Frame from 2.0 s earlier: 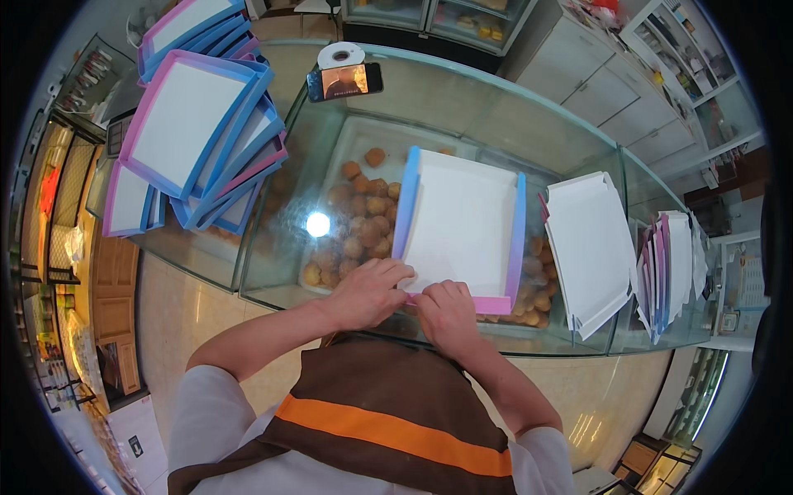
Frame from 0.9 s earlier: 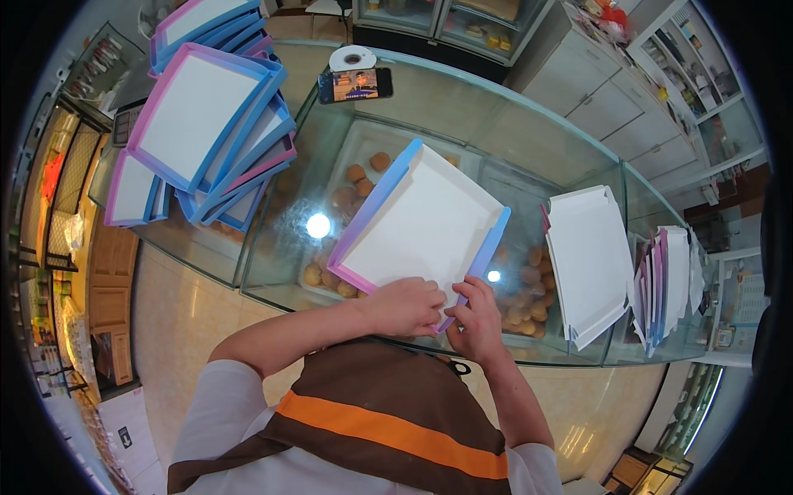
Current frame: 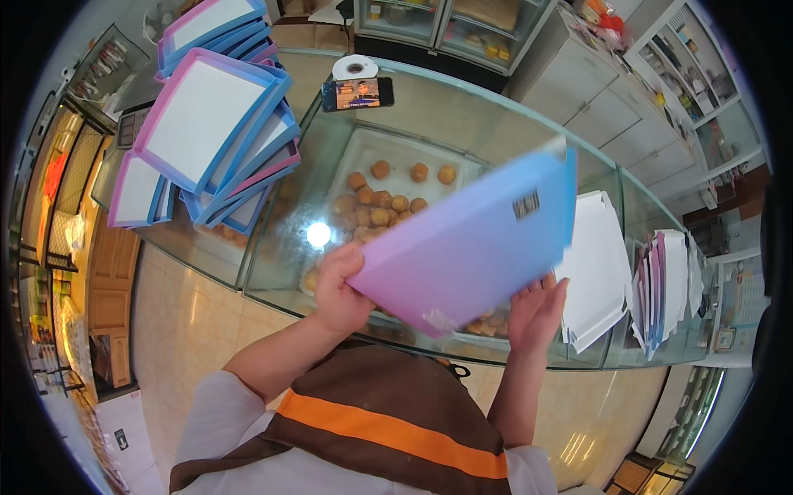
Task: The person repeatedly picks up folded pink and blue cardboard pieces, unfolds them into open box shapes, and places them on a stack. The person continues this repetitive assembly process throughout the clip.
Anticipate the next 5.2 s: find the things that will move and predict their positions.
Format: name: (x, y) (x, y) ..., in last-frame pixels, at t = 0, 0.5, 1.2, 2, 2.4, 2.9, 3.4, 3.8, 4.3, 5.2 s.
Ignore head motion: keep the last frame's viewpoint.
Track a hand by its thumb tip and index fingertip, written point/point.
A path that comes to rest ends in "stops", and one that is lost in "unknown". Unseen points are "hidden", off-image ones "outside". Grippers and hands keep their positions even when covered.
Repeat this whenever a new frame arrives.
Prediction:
pink and blue cardboard box: (465, 241) (450, 284) (453, 307) (455, 297) (449, 298) (431, 272) (430, 263) (433, 251) (438, 243) (449, 245)
left hand: (354, 262)/(377, 262) (359, 242)/(368, 205) (353, 262)/(354, 243) (364, 254)/(372, 222) (361, 255)/(369, 250) (349, 293)/(352, 287) (353, 309)/(357, 305) (384, 312)/(388, 304) (440, 323)/(444, 311) (387, 263)/(381, 242)
right hand: (567, 278)/(540, 255) (556, 302)/(531, 273) (553, 320)/(547, 306) (547, 317)/(542, 305) (540, 310)/(528, 302) (482, 354)/(481, 340) (461, 327)/(449, 304) (467, 326)/(449, 296) (467, 327)/(463, 292) (468, 331)/(468, 325)

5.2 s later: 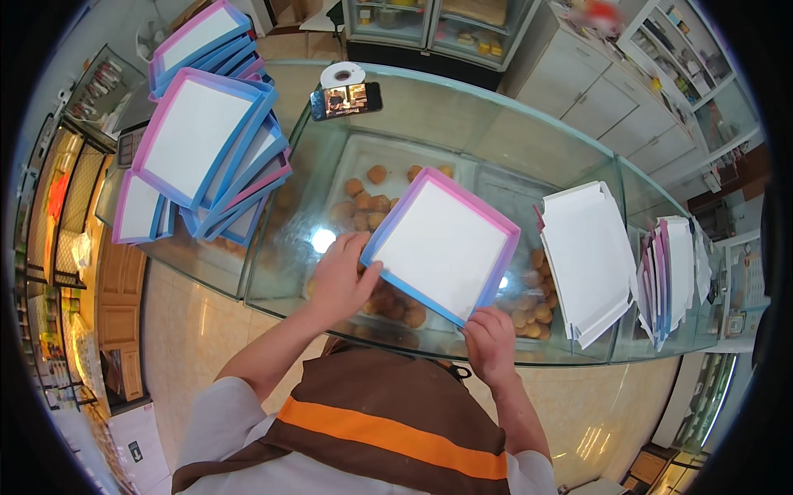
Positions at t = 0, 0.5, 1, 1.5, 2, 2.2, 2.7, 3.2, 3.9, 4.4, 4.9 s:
pink and blue cardboard box: (440, 246) (250, 106) (115, 206) (137, 206) stops
pink and blue cardboard box: (590, 260) (590, 260) (590, 260) (589, 260) (587, 261) (586, 261) (583, 265) (633, 243) (451, 273) (441, 326) (451, 313)
left hand: (382, 267)/(375, 246) (205, 200)/(207, 193) (119, 242)/(126, 240) (142, 254)/(151, 257) (277, 275)/(278, 280) (310, 276)/(309, 281) (320, 277)/(317, 283) (325, 279)/(322, 282) (308, 225)/(340, 192) (306, 271)/(366, 287) (332, 285)/(339, 220)
right hand: (468, 332)/(467, 326) (507, 321)/(530, 302) (527, 288)/(547, 270) (553, 269)/(561, 264) (553, 269)/(557, 268) (553, 272)/(557, 271) (548, 279)/(551, 278) (644, 289)/(641, 293) (572, 311)/(561, 294) (582, 344)/(512, 299) (602, 326)/(554, 300)

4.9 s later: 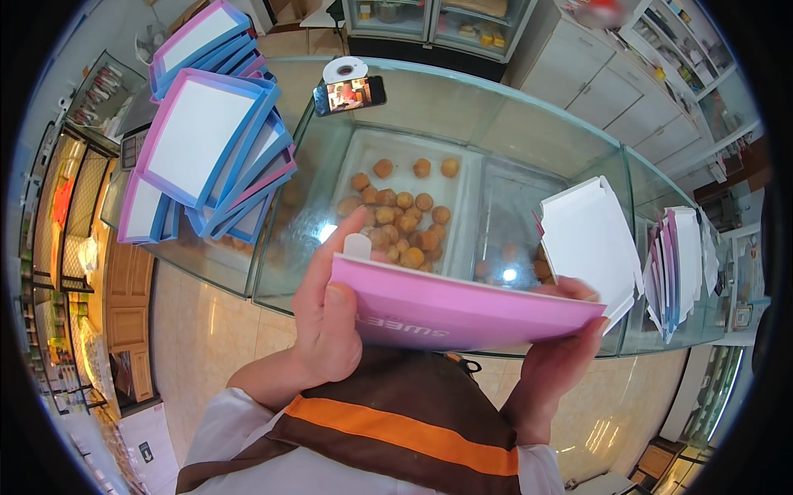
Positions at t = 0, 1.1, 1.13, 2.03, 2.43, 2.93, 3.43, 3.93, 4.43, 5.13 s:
pink and blue cardboard box: (461, 307) (466, 290) (467, 290) (466, 287) (425, 265) (433, 244) (432, 229) (445, 226) (447, 223) (464, 255)
left hand: (339, 280)/(346, 215) (345, 251)/(360, 226) (346, 255)/(361, 230) (338, 258)/(353, 251) (347, 299)/(343, 292) (368, 309)/(370, 303) (431, 312)/(428, 307) (448, 316)/(451, 306) (457, 313)/(452, 308) (360, 246)/(387, 223)
right hand: (613, 318)/(564, 292) (581, 325)/(581, 302) (582, 325)/(579, 302) (593, 313)/(570, 306) (511, 321)/(507, 318) (475, 319)/(458, 295) (473, 310)/(453, 282) (481, 316)/(481, 286) (463, 319)/(469, 310) (583, 282)/(563, 259)

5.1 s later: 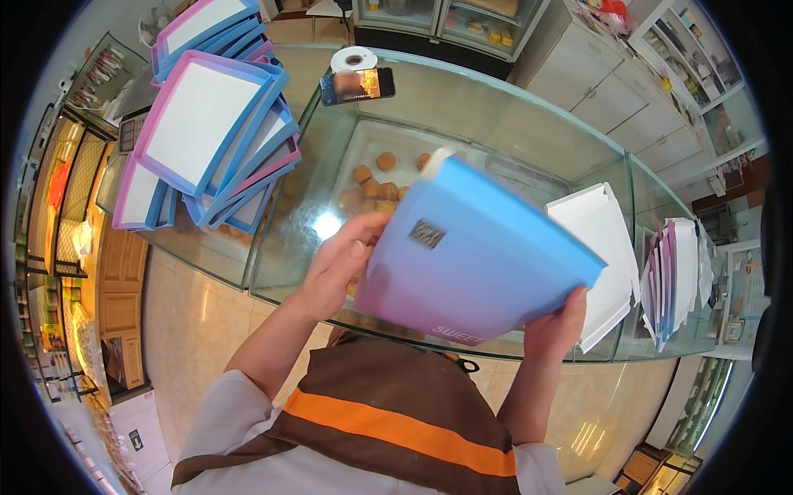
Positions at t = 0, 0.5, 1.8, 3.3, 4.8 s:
pink and blue cardboard box: (473, 256) (452, 294) (455, 300) (435, 246) (84, 148)
left hand: (368, 242)/(396, 220) (371, 240)/(384, 211) (367, 259)/(375, 260) (400, 309)/(403, 301) (107, 220)/(91, 218)
right hand: (585, 289)/(566, 264) (567, 301)/(535, 270) (554, 322)/(538, 313) (482, 316)/(461, 289) (498, 309)/(523, 290)

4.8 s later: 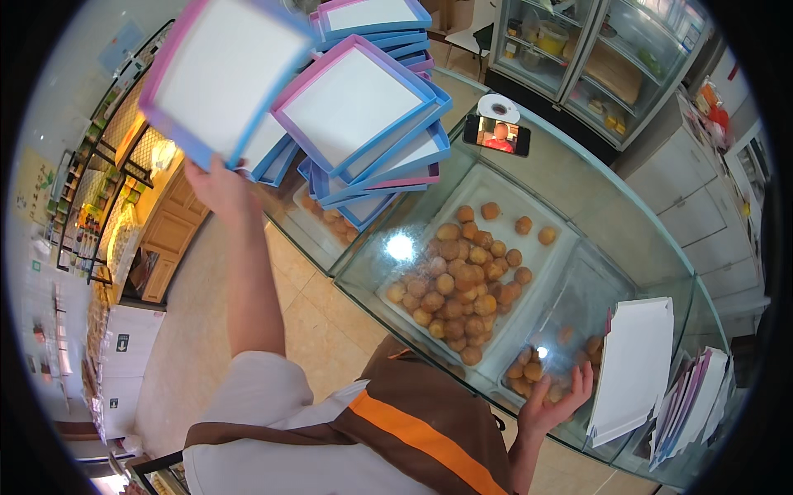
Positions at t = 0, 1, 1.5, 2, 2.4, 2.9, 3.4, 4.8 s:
pink and blue cardboard box: (227, 74) (243, 136) stops
pink and blue cardboard box: (633, 366) (637, 363) (635, 367) (633, 368) (632, 369) (678, 361) (570, 354) (561, 377)
left hand: (223, 152)/(204, 142) (284, 232)/(282, 232) (393, 278)/(392, 272) (410, 292)/(412, 285) (412, 290)/(413, 284) (417, 294)/(418, 285) (488, 311)/(499, 225) (467, 326)/(463, 293)
right hand: (549, 379)/(576, 369) (600, 367)/(607, 367) (603, 371)/(605, 370) (598, 383)/(600, 381) (606, 381)/(600, 385) (661, 417)/(660, 416) (639, 409)/(633, 397) (623, 433)/(620, 407)

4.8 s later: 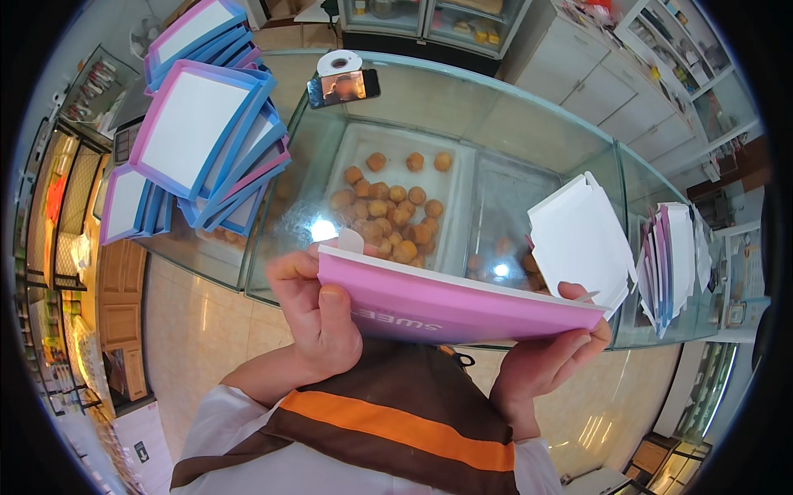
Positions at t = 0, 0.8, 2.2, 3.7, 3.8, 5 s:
pink and blue cardboard box: (456, 303) (449, 297) (423, 241) (433, 221) (433, 221) (458, 261)
left hand: (331, 287)/(319, 256) (326, 278)/(336, 246) (359, 300)/(360, 297) (432, 317)/(438, 307) (436, 315)/(437, 306) (350, 250)/(371, 246)
right hand: (589, 331)/(575, 302) (576, 320)/(560, 303) (455, 316)/(452, 311) (459, 314)/(455, 306) (459, 315)/(456, 306) (567, 268)/(546, 244)

